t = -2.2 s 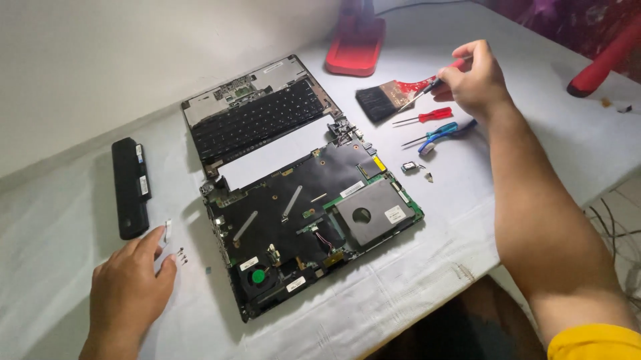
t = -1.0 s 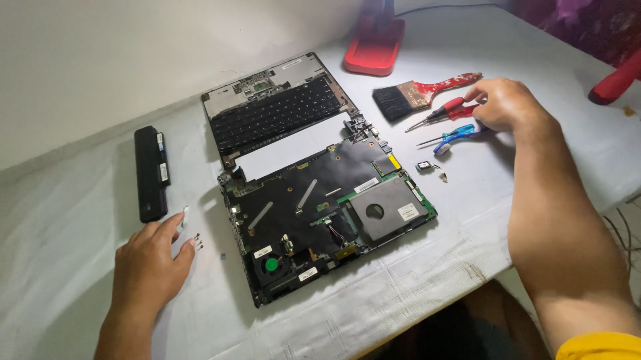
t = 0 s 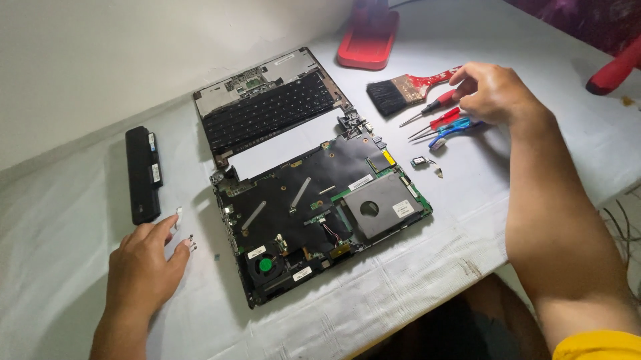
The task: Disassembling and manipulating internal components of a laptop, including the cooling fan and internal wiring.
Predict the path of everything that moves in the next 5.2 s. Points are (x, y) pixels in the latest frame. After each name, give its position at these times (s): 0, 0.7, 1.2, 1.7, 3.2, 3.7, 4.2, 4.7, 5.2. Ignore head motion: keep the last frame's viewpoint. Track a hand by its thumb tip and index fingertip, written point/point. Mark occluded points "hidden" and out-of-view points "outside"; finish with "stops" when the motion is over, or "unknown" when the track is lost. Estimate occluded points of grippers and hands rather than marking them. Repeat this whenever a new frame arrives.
small red screwdriver: (438, 123) (424, 125) stops
blue toothbrush: (457, 130) (454, 130) (446, 132) (426, 143) hidden (387, 155) stops
left hand: (183, 243)/(175, 217) (183, 243)/(175, 219) (184, 242)/(175, 219) (185, 242)/(175, 220) (188, 243)/(177, 219) (189, 243)/(177, 218) (183, 229)/(172, 210) (211, 225)/(206, 210) (240, 237)/(238, 221)
right hand: (468, 103)/(452, 90) (467, 127)/(454, 130) (455, 138)/(448, 134) (436, 149)/(432, 144) (408, 148)/(410, 150) (380, 135)/(389, 131) (379, 139)/(374, 125) (375, 122)/(373, 127) (341, 146)/(345, 146)

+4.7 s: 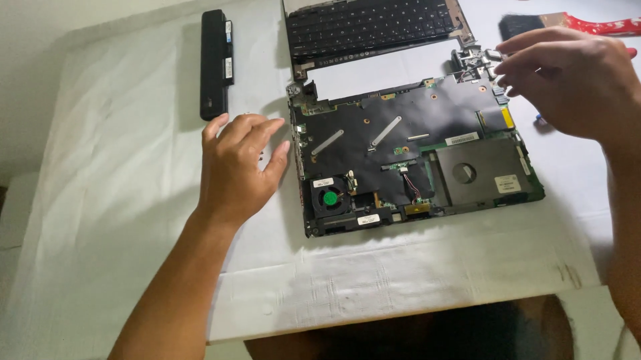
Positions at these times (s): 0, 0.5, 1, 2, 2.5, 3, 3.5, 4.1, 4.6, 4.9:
left hand: (284, 143)/(282, 125) (312, 164)/(314, 146) (335, 186)/(339, 173) (331, 182)/(334, 171) (328, 182)/(330, 167) (326, 182)/(327, 170) (328, 183)/(330, 171) (337, 194)/(342, 180) stops
right hand: (507, 68)/(502, 74) (458, 89)/(465, 90) (411, 166)/(403, 149) (405, 163)/(399, 160) (366, 171)/(364, 173) (373, 173)/(379, 174) (375, 179)/(368, 174) (373, 180)/(368, 183) (368, 178)/(369, 182) (369, 177)/(373, 183)

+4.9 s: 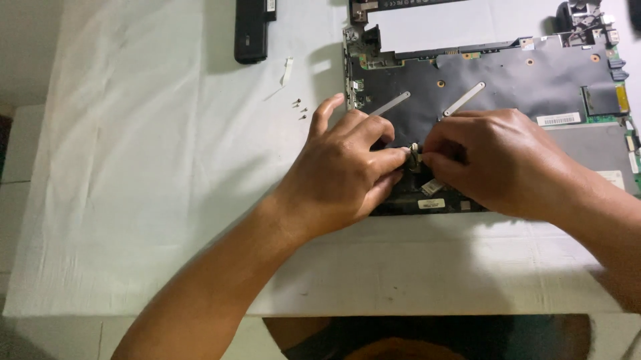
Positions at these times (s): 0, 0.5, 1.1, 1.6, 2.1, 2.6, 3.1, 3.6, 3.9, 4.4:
small translucent blue screwdriver: outside outside outside outside outside outside outside outside (521, 129) (498, 136)
right hand: (434, 157)/(435, 164) (437, 162)/(438, 165) (437, 161)/(437, 161) (460, 140)/(451, 137) outside outside outside (625, 108)/(600, 88) (531, 132)/(490, 125) (509, 145)/(480, 134)

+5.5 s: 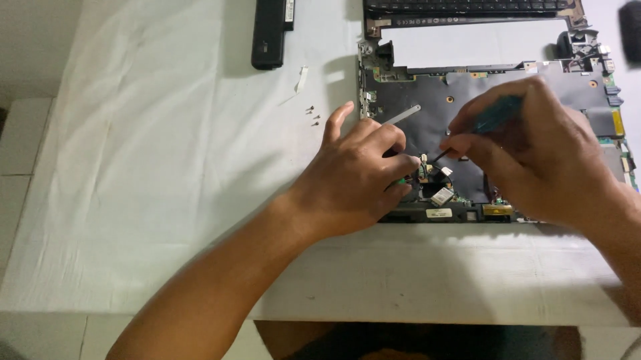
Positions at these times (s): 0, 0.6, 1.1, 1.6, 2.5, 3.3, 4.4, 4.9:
small translucent blue screwdriver: (481, 125) (461, 140) (463, 140) (460, 146) (456, 148) (434, 163) stops
right hand: (455, 147)/(473, 115) (445, 158)/(447, 140) (454, 158)/(449, 155) (447, 164)/(444, 157) (445, 166)/(443, 159) (443, 176)/(443, 164) (450, 178)/(446, 164) (449, 176)/(446, 165)

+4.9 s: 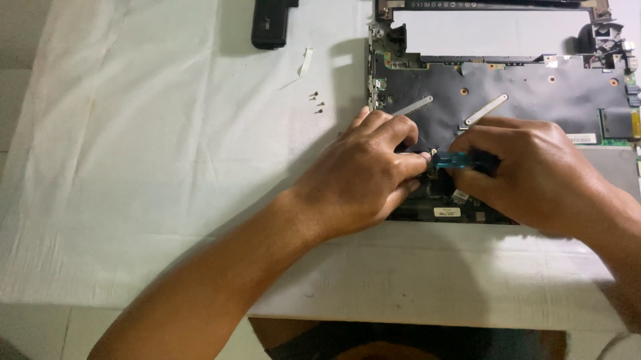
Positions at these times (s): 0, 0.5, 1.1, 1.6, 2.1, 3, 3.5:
small translucent blue screwdriver: (446, 160) (443, 159) (520, 129) (509, 129) (496, 134) (485, 147) (493, 137)
right hand: (460, 172)/(457, 160) (457, 172)/(453, 160) (493, 138)/(490, 118) (486, 131)/(477, 132) (471, 143)/(471, 137) (460, 159)/(471, 145) (466, 149)/(472, 142)

